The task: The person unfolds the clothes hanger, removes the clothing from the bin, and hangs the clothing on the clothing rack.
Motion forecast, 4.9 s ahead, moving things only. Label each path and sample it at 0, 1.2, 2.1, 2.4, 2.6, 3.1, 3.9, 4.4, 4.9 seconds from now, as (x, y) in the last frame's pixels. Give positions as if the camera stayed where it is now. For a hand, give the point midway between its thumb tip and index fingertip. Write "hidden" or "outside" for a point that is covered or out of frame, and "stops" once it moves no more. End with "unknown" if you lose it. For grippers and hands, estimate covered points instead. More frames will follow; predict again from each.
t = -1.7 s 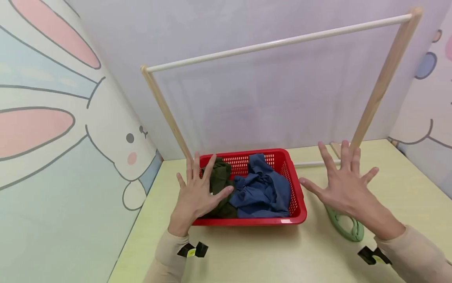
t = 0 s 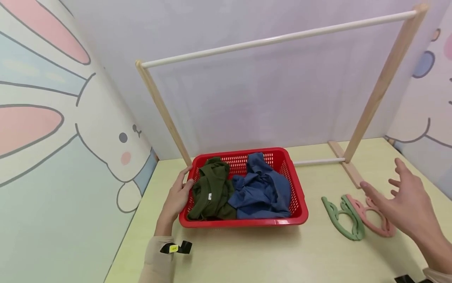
pink folding clothes hanger: (374, 223) (374, 223) (374, 209) (375, 210) (375, 211) (375, 203) (340, 143) (321, 137) (321, 139)
right hand: (386, 172) (374, 203) (376, 206) (376, 207) (377, 207) (377, 201) (342, 142) (321, 133) (319, 136)

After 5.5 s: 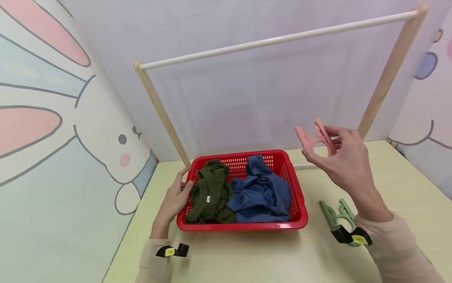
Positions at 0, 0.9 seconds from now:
pink folding clothes hanger: (316, 141) (308, 145)
left hand: (189, 176) (216, 148)
right hand: (318, 139) (307, 143)

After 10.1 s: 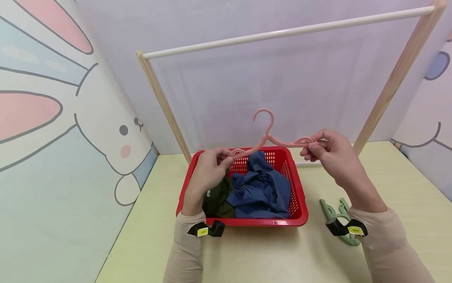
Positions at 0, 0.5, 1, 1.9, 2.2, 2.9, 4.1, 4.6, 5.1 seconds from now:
pink folding clothes hanger: (266, 137) (266, 137) (265, 139) (261, 139) (259, 140) (261, 142) (259, 143) (256, 143) (251, 139)
left hand: (234, 160) (234, 161) (235, 162) (245, 158) (245, 157) (246, 158) (242, 158) (238, 157) (234, 153)
right hand: (310, 145) (308, 149) (308, 152) (306, 150) (304, 151) (295, 151) (302, 148) (314, 152) (320, 156)

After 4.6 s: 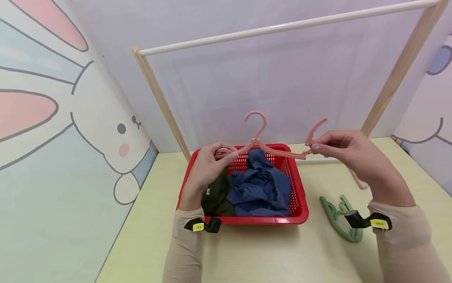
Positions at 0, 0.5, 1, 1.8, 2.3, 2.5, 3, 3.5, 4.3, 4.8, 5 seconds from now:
pink folding clothes hanger: (256, 141) (251, 136) (247, 133) (244, 131) (246, 131) (246, 131) (250, 133) (250, 132) (253, 133) stops
left hand: (238, 155) (234, 151) (230, 150) (227, 148) (230, 148) (231, 149) (234, 150) (234, 149) (231, 149) (227, 145) (226, 143)
right hand: (315, 150) (320, 153) (320, 152) (317, 156) (315, 159) (312, 160) (312, 159) (311, 160) (318, 160) stops

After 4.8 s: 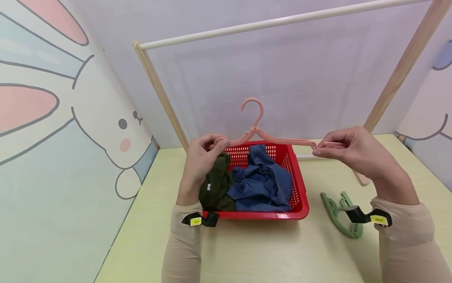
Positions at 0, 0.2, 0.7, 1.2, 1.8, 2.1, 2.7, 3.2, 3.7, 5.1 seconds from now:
pink folding clothes hanger: (255, 129) (255, 128) (255, 130) (260, 127) (269, 120) (275, 117) (280, 115) (279, 113) (277, 114) (282, 121)
left hand: (228, 141) (227, 139) (222, 137) (218, 137) (213, 136) (213, 138) (216, 145) (220, 151) (226, 152) (227, 152)
right hand: (320, 155) (319, 154) (321, 153) (326, 150) (336, 146) (342, 144) (347, 141) (346, 140) (344, 138) (353, 120)

